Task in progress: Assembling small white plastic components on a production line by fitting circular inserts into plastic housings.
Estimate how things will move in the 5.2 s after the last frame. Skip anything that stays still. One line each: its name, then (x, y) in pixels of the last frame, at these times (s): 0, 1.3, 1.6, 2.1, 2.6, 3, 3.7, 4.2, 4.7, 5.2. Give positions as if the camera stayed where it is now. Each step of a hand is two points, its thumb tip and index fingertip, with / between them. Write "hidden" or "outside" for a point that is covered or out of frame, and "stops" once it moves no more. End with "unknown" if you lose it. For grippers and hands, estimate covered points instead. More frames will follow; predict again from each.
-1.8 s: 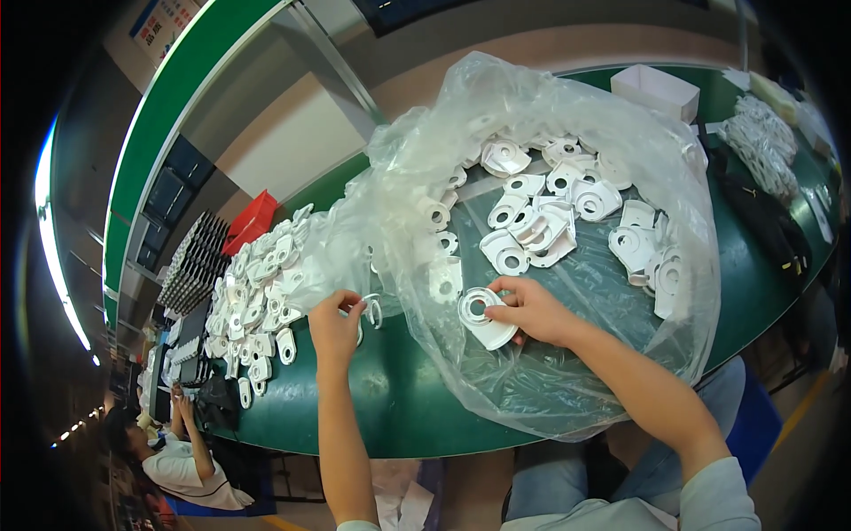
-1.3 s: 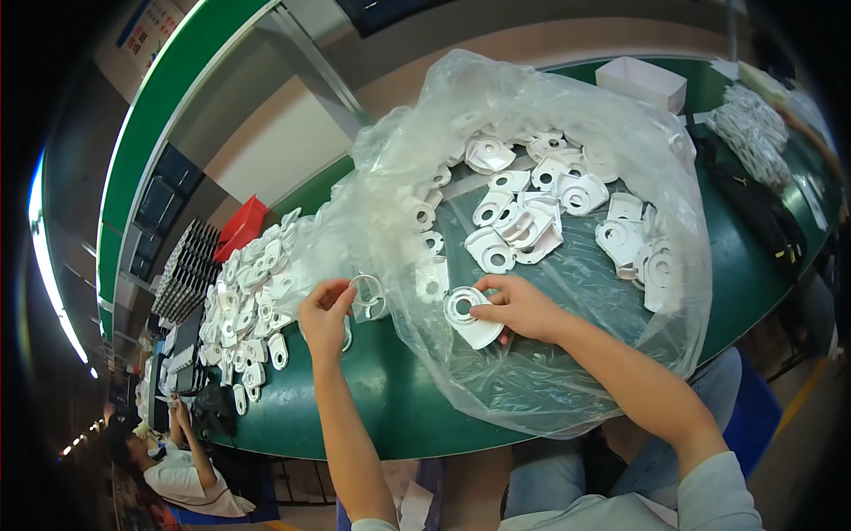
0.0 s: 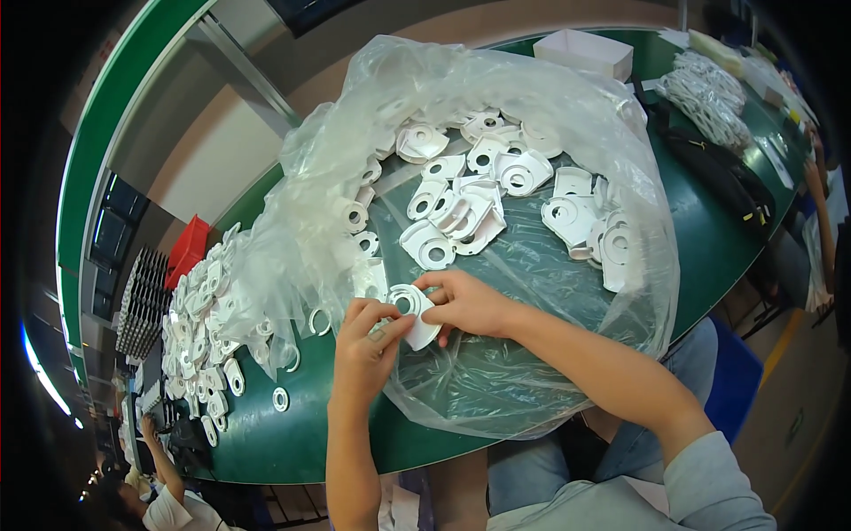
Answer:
white plastic housing: (415, 316) (414, 312) (409, 310) (418, 327) (425, 334) (241, 405) hidden hidden hidden hidden
white toothed ring insert: hidden hidden hidden hidden hidden hidden hidden (259, 352) (235, 346) (388, 306)
white plastic housing: (427, 246) (427, 246) (427, 246) (427, 246) (427, 246) (427, 246) (427, 246) (427, 250) (419, 241) (408, 296)
left hand: (401, 333)/(411, 318) (386, 313)/(383, 297) (383, 311)/(380, 296) (398, 318)/(397, 301) (417, 341)/(406, 309) (217, 410)/(222, 409) (308, 300)/(309, 294) (257, 347)/(256, 338) (240, 339)/(233, 335) (390, 337)/(392, 311)
right hand: (424, 319)/(407, 299) (417, 311)/(408, 304) (412, 310)/(404, 306) (413, 313)/(417, 322) (428, 294)/(428, 312) (423, 299)/(421, 324) outside (439, 242)/(412, 238) (416, 232)/(410, 216) (414, 288)/(405, 277)

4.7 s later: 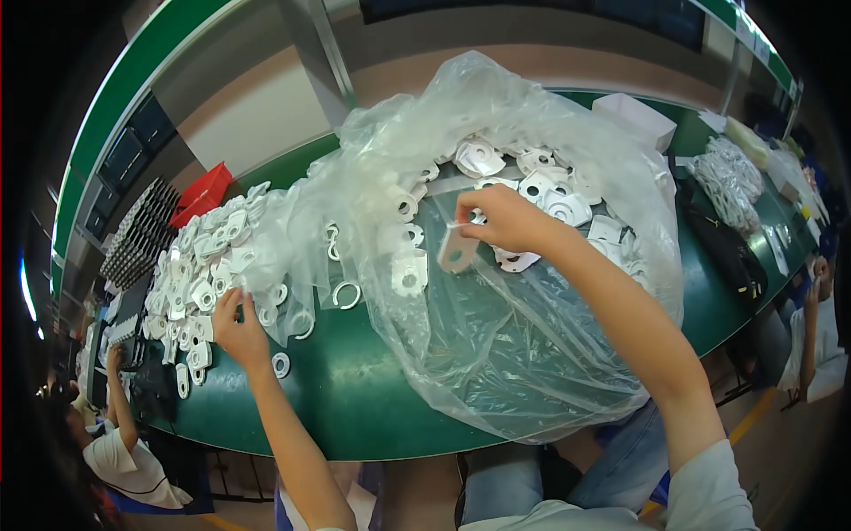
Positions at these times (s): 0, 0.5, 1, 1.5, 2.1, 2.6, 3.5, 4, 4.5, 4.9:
white toothed ring insert: (242, 301) (424, 298) (428, 313) (420, 315) (420, 318) (417, 324) (427, 329) (436, 346) stops
white plastic housing: (457, 248) (436, 296) (438, 312) (433, 315) (427, 314) (426, 320) (453, 307) stops
left hand: (249, 296)/(242, 290) (416, 329)/(430, 304) (428, 343)/(432, 321) (418, 335)/(419, 321) (411, 323)/(405, 313) (407, 320)/(404, 308) (418, 325)/(411, 315) (431, 343)/(421, 333) (436, 351)/(426, 338) (434, 351)/(425, 340)
right hand: (464, 238)/(461, 222) (453, 287)/(442, 276) (454, 294)/(442, 290) (446, 310)/(436, 295) (441, 328)/(431, 302) (442, 322)/(432, 301) (465, 284)/(462, 267) (441, 339)/(431, 340) (448, 346)/(436, 345) (448, 347)/(437, 345)

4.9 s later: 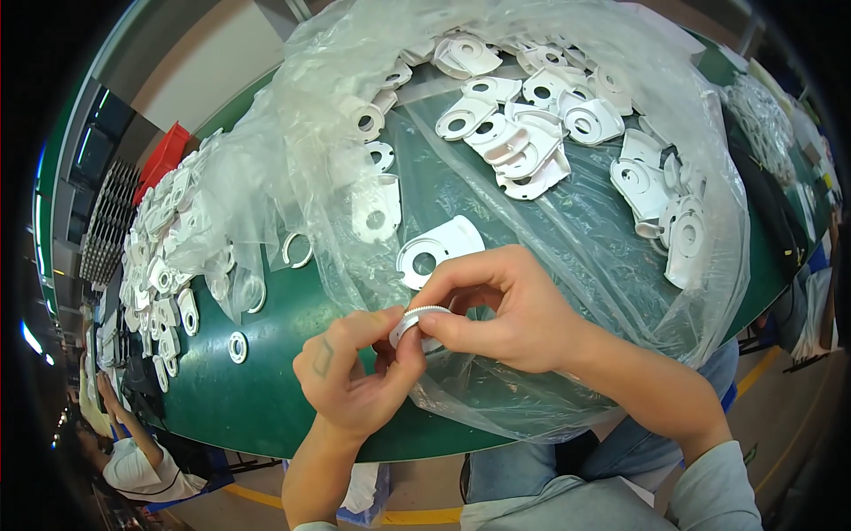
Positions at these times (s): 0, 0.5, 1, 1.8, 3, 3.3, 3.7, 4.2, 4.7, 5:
white toothed ring insert: (419, 327) (427, 321) (408, 324) (417, 345) (174, 255) (115, 168) hidden hidden hidden hidden
white plastic housing: (439, 252) (439, 252) (439, 252) (439, 252) (439, 252) (439, 252) (439, 252) (446, 254) (440, 250) (454, 242)
white toothed ring insert: (238, 346) (238, 346) (238, 346) (238, 346) (238, 346) (238, 346) (238, 346) (238, 346) (266, 304) (438, 225)
left hand: (411, 325)/(392, 314) (407, 322)/(397, 311) (388, 310)/(374, 304) (405, 334)/(385, 322) (170, 244)/(174, 244) (116, 200)/(111, 199) (142, 239)/(142, 229) (231, 326)/(225, 312) (274, 326)/(264, 313) (405, 279)/(434, 243)
right hand: (428, 326)/(412, 320) (429, 321)/(413, 319) (430, 315)/(399, 303) (440, 315)/(409, 314) (490, 303)/(479, 313) (497, 312)/(480, 324) (492, 313)/(472, 326) (468, 261)/(447, 214) (450, 248)/(441, 227) (452, 241)/(444, 229)

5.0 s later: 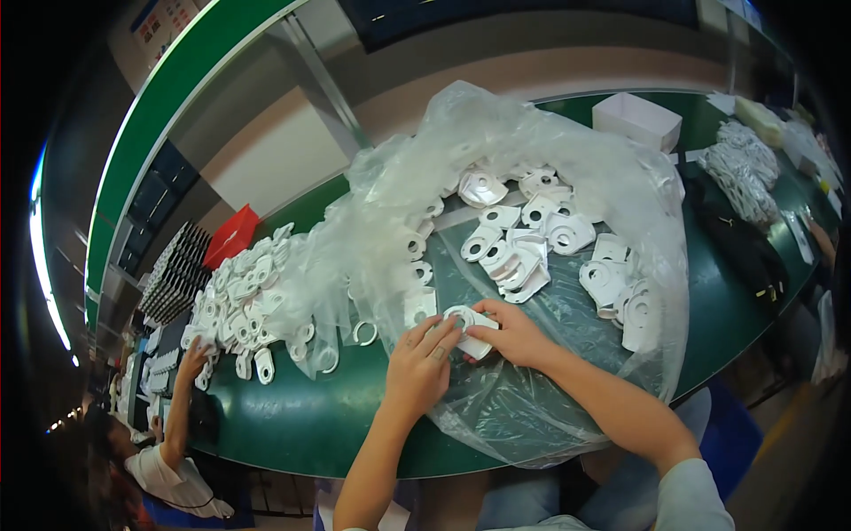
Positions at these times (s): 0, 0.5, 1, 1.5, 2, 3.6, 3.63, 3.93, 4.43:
thin white C-shaped ring: (364, 332) (364, 332) (351, 323) (440, 321) (449, 327) (449, 311) stops
left hand: (437, 354)/(455, 331) (402, 348)/(413, 325) (344, 328)/(344, 321) (439, 318)/(439, 312) (441, 319)/(443, 307) (449, 328)/(440, 299) (450, 329)/(441, 300) (450, 327)/(442, 297) (434, 321)/(430, 300)

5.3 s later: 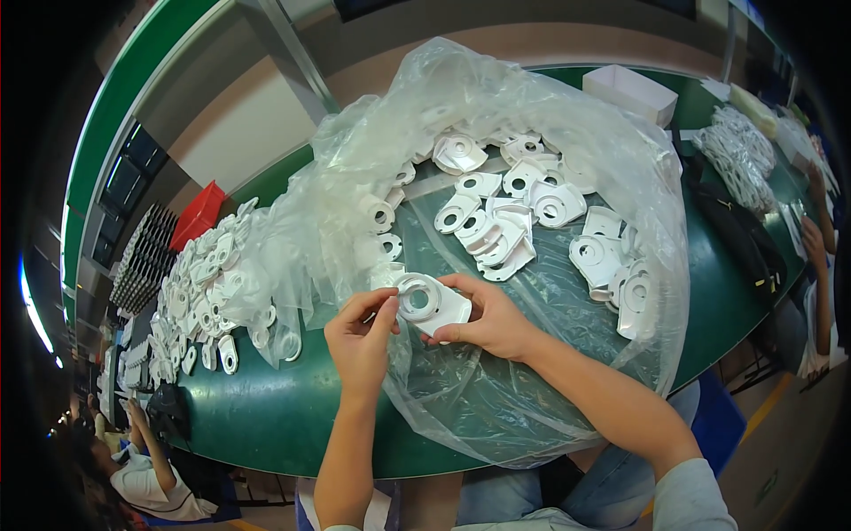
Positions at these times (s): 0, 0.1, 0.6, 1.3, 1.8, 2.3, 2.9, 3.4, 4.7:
white plastic housing: (432, 304) (434, 304) (433, 310) (440, 309) (448, 315) (442, 324) (447, 333) (422, 348) hidden
white toothed ring insert: (418, 297) (420, 299) (419, 304) (427, 301) (435, 306) (433, 310) (439, 326) hidden hidden
thin white C-shaped ring: (414, 295) (417, 296) (416, 301) (423, 298) (432, 302) (432, 306) hidden hidden hidden
left hand: (391, 301)/(393, 291) (396, 303)/(397, 291) (396, 307)/(398, 297) (404, 305)/(408, 294) (417, 317)/(420, 298) (416, 319)/(421, 299) (422, 320)/(425, 308) (386, 349)/(384, 331) (262, 319)/(261, 312)
right hand: (437, 338)/(425, 292) (436, 336)/(425, 293) (434, 331)/(423, 298) (441, 318)/(435, 291) (439, 306)/(431, 308) (436, 314)/(428, 318) (442, 311)/(445, 327) (462, 284)/(445, 308) (445, 321)/(438, 331)

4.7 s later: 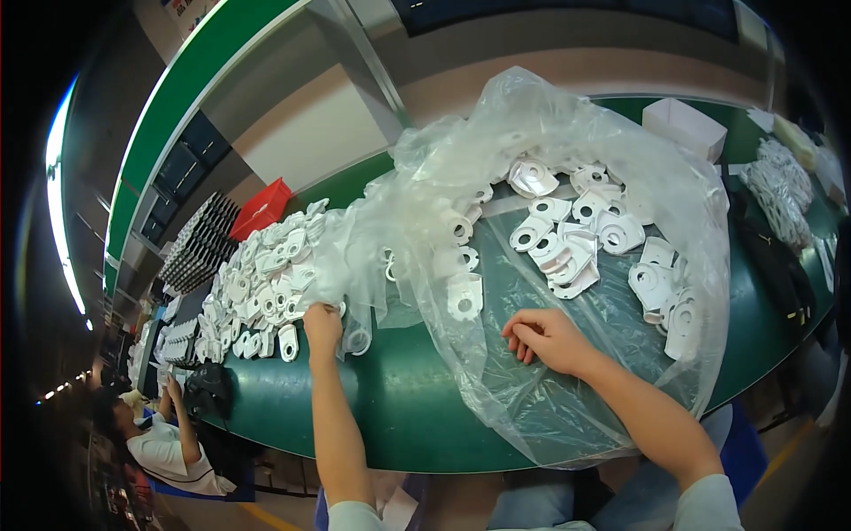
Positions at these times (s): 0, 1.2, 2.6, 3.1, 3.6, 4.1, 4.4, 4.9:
thin white C-shaped ring: (358, 341) (358, 341) (358, 341) (358, 341) (416, 398) stops
white plastic housing: (547, 247) (547, 247) (547, 247) (543, 251) (537, 249) (489, 331) (500, 323) (529, 337)
white toothed ring insert: hidden hidden hidden hidden (398, 383) (398, 375) (391, 367) (522, 325)
left hand: (329, 312)/(328, 305) (367, 300)/(362, 283) (400, 398)/(391, 385) (401, 400)/(397, 397) (399, 399)/(398, 400) (401, 375)/(394, 362) (397, 385)/(390, 370) (514, 343)/(525, 327)
right hand: (517, 330)/(508, 339) (523, 330)/(514, 339) (532, 301)/(517, 303) (554, 257)/(557, 244) (559, 251)/(555, 247) (503, 345)/(493, 320) (512, 324)/(497, 310) (517, 327)/(514, 345)

